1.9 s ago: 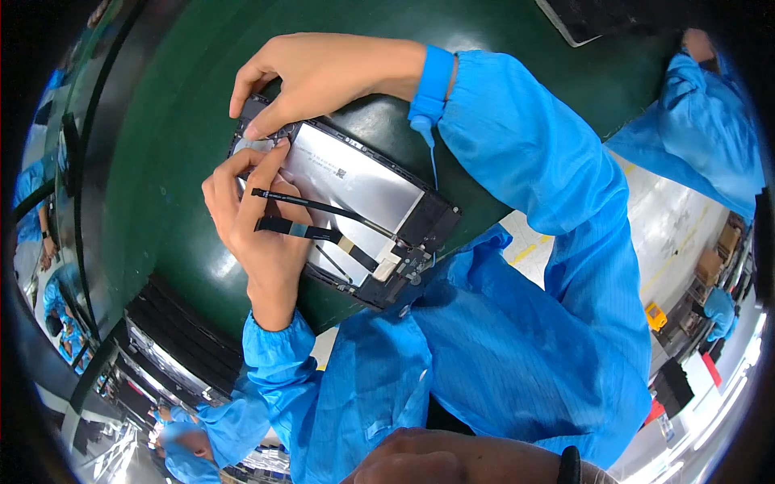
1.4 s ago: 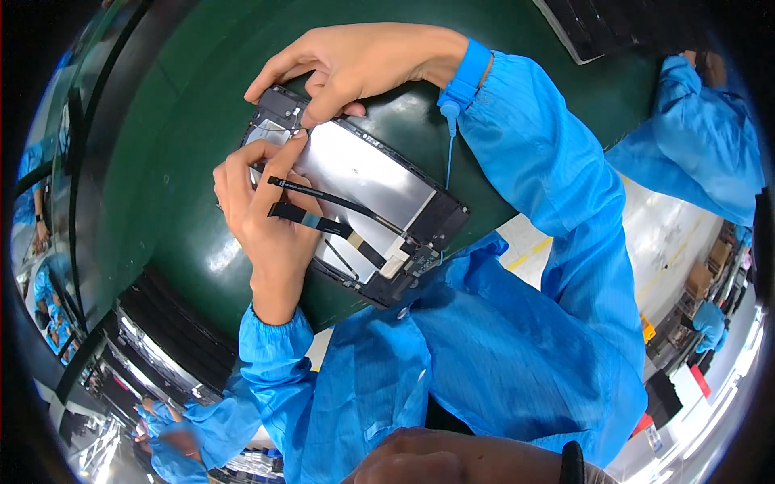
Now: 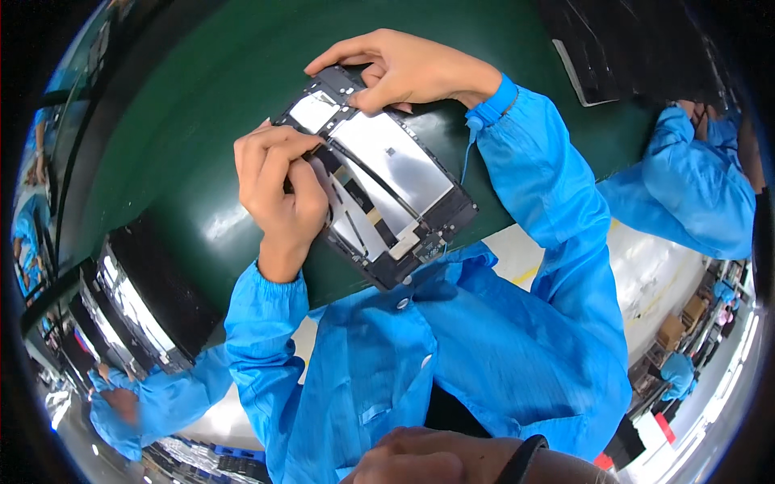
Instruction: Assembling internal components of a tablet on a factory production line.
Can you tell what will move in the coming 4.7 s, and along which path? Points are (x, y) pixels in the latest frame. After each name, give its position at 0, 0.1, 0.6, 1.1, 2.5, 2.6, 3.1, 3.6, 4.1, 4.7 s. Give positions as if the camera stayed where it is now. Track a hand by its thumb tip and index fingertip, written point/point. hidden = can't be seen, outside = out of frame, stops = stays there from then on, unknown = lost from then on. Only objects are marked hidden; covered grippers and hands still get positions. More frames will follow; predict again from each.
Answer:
open tablet chassis with silver panel and flex cables: (373, 175) (371, 174) (359, 180) (359, 174) (362, 166) (363, 166) (361, 163) stops
left hand: (293, 155)/(313, 139) (273, 166)/(288, 150) (318, 262)/(326, 252) (395, 273)/(379, 263) (331, 254)/(330, 227) (331, 254)/(330, 227) (327, 241)/(331, 224) (319, 225)/(322, 207) (313, 215)/(315, 201) (310, 210)/(312, 194)
right hand: (360, 111)/(316, 79) (362, 107)/(317, 74) (353, 187)/(342, 182) (355, 218)/(346, 217) (341, 188)/(326, 190) (341, 189)/(326, 190) (335, 194)/(323, 189) (331, 184)/(303, 191) (329, 173)/(299, 182) (327, 171)/(301, 180)

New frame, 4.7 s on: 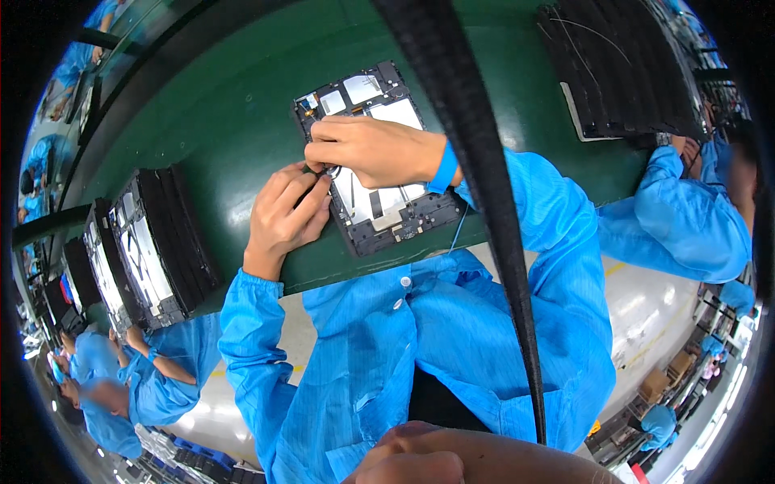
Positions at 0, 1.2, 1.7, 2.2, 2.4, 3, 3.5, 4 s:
left hand: (323, 194)/(328, 178) (319, 193)/(325, 177) (322, 185)/(326, 175) (318, 168)/(319, 159) (316, 166)/(319, 157) (320, 182)/(322, 166) (320, 175)/(320, 164) (317, 162)/(316, 151)
right hand: (344, 162)/(321, 163) (342, 160)/(317, 160) (324, 153)/(319, 150) (323, 134)/(313, 131) (323, 130)/(312, 128) (324, 132)/(315, 127) (322, 129)/(312, 125) (316, 123)/(307, 117)

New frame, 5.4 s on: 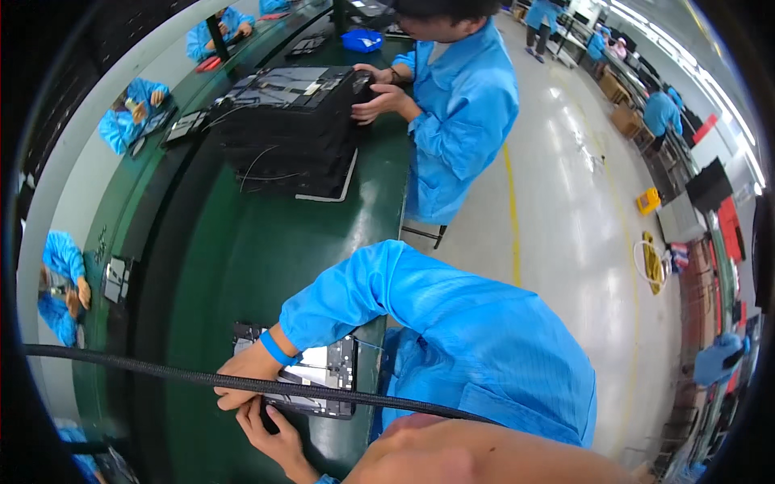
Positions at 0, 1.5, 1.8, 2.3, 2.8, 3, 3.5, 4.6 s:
open tablet chassis with silver panel and flex cables: (297, 370) (155, 377) (159, 414) stops
open tablet chassis with silver panel and flex cables: outside outside outside outside (286, 452) (301, 397) (320, 400) (327, 414)
left hand: (267, 408)/(254, 397) (203, 400)/(184, 389) outside outside (383, 459)/(379, 460) (364, 434)/(364, 430) (262, 416)/(245, 404) (316, 437)/(273, 400)
right hand: (249, 407)/(237, 398) (239, 313)/(227, 311) (236, 395)/(228, 398) outside (213, 390)/(205, 385) (234, 360)/(226, 353) (242, 365)/(231, 373) (298, 390)/(296, 365)

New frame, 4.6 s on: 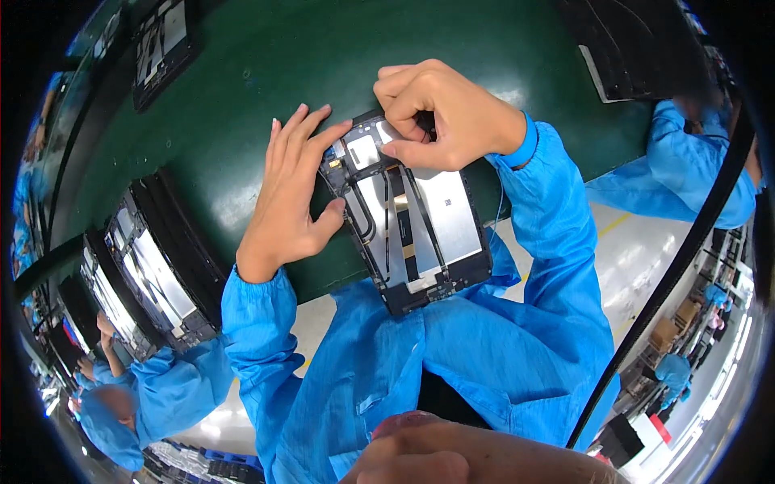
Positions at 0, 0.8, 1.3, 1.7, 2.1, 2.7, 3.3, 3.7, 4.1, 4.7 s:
left hand: (331, 206)/(346, 124) (326, 198)/(346, 129) (343, 183)/(345, 127) (342, 186)/(340, 132) (323, 221)/(323, 187) (335, 219)/(331, 196) (339, 216)/(338, 193) (341, 222)/(341, 192) (337, 221)/(342, 191) (366, 209)/(401, 184)
right hand: (396, 149)/(437, 130) (391, 158)/(416, 142) (408, 181)/(429, 157) (414, 199)/(431, 171) (418, 198)/(436, 173) (415, 179)/(446, 156) (431, 195)/(455, 174) (428, 194)/(448, 171) (427, 166)/(445, 144) (430, 161)/(445, 142)

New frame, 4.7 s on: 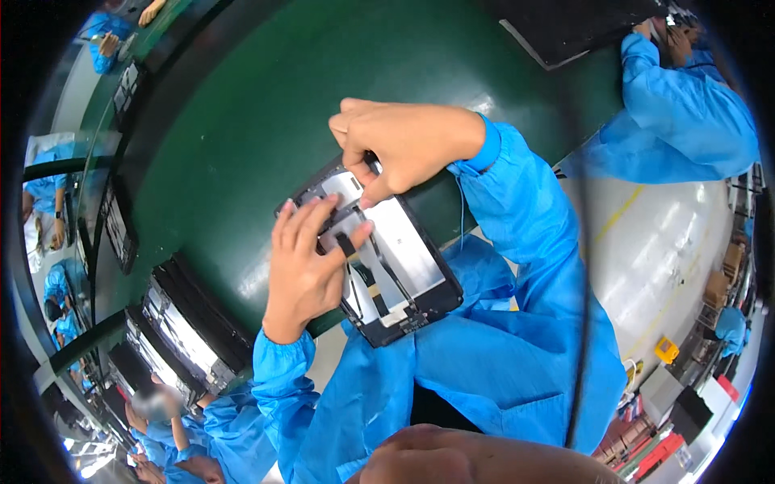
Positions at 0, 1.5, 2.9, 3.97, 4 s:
left hand: (334, 259)/(358, 229) (374, 236)/(375, 206) (377, 238)/(374, 204) (395, 240)/(371, 204) (396, 240)/(371, 205)
right hand: (373, 202)/(381, 180) (400, 195)/(412, 172) (339, 210)/(346, 183) stops

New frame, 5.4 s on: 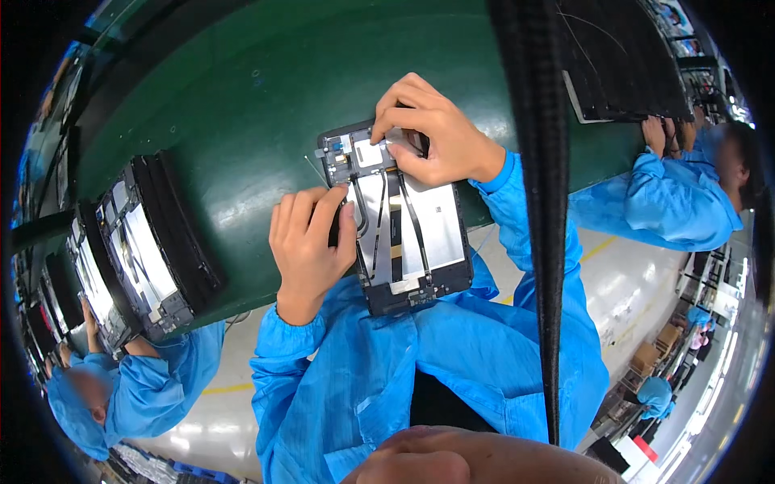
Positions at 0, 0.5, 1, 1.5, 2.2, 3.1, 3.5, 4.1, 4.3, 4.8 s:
left hand: (342, 208)/(341, 189) (340, 200)/(344, 187) (328, 154)/(309, 129) (324, 171)/(300, 135) (341, 294)/(361, 269) (339, 275)/(355, 265) (331, 275)/(350, 252) (329, 258)/(345, 237) (327, 255)/(344, 236) (325, 252)/(345, 235)
right hand: (402, 149)/(384, 139) (405, 139)/(387, 135) (385, 128)/(364, 130) (356, 197)/(338, 181) (349, 220)/(356, 226) (339, 218)/(345, 220) (337, 212)/(340, 218) (340, 215)/(341, 216) stops

